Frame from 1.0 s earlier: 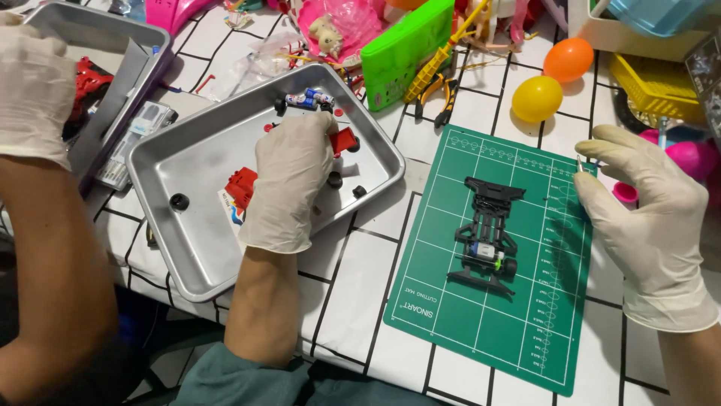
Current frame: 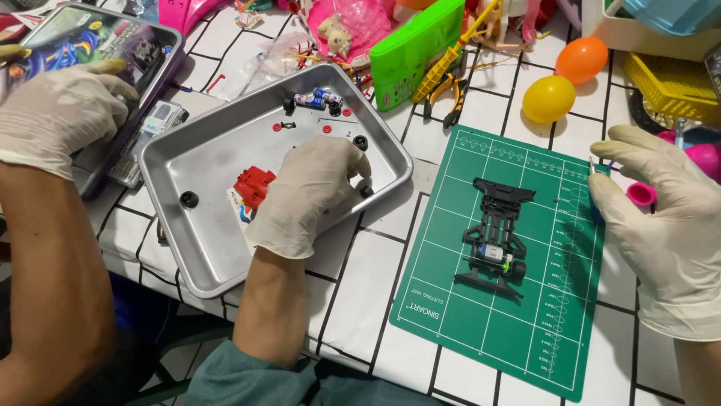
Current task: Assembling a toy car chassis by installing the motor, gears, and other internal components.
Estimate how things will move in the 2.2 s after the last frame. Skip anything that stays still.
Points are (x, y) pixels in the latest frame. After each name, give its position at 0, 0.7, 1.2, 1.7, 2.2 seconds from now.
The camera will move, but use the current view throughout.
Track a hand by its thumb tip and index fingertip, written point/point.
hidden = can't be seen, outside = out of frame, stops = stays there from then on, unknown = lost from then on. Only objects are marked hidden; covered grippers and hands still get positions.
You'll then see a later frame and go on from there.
small black toy wheel: (365, 189) (379, 156) (460, 232) (450, 236) (453, 242)
left hand: (349, 197)/(367, 186) (358, 171)/(363, 169) (458, 250)/(478, 241) (446, 256)/(460, 244) (447, 261)/(457, 249)
right hand: (598, 176)/(599, 146) (593, 173)/(596, 146) (543, 262)/(542, 235) (518, 284)/(516, 247) (516, 281)/(516, 252)

